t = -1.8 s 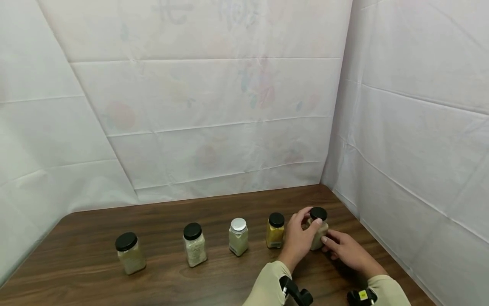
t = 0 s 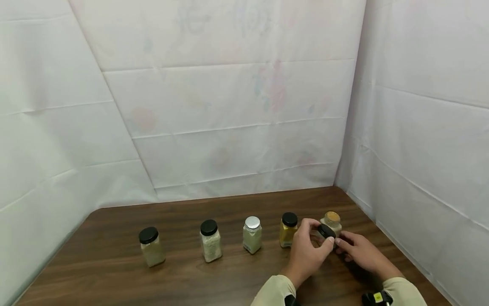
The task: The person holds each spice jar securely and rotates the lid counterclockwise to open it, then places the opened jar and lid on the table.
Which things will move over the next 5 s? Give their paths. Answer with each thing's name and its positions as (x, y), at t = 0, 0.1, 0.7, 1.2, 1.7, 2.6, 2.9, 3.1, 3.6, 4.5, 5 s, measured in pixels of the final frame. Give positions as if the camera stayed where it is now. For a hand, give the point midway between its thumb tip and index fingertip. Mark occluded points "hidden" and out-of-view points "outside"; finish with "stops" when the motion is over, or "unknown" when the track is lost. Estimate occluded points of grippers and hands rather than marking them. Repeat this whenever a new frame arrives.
black lid of beige spice jar: (326, 232) (326, 235) (336, 249) (340, 263) (345, 273) (347, 277) stops
left hand: (322, 232) (322, 235) (334, 249) (341, 265) (346, 274) (339, 287) (338, 286) (339, 287) (335, 284) (314, 256) (302, 245)

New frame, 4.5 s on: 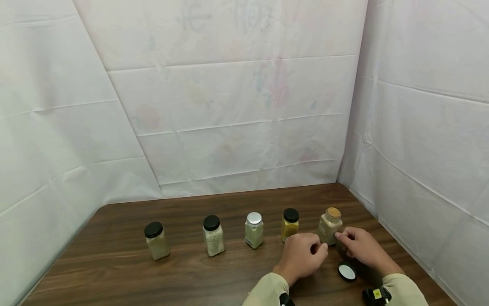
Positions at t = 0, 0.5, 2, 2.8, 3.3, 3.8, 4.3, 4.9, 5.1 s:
left hand: (314, 251) (303, 241) (282, 214) stops
right hand: (334, 241) (332, 242) (308, 248) (294, 242) (293, 236) (290, 231) (288, 234) (290, 239) (290, 239)

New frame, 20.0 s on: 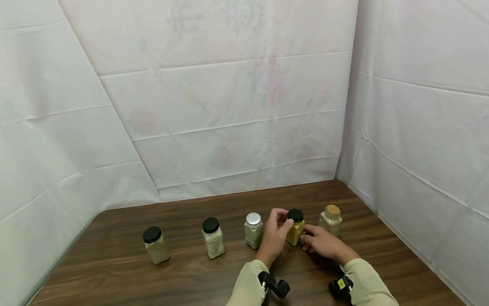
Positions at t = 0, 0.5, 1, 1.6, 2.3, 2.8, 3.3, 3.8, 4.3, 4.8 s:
black lid of yellow spice jar: (296, 215) (295, 215) (295, 215) (291, 211) (286, 210) (286, 212) (286, 212) (290, 223) (290, 234) (292, 244)
left hand: (285, 217) (289, 214) (290, 215) (285, 212) (281, 211) (279, 212) (280, 214) (284, 223) (285, 235) (290, 245)

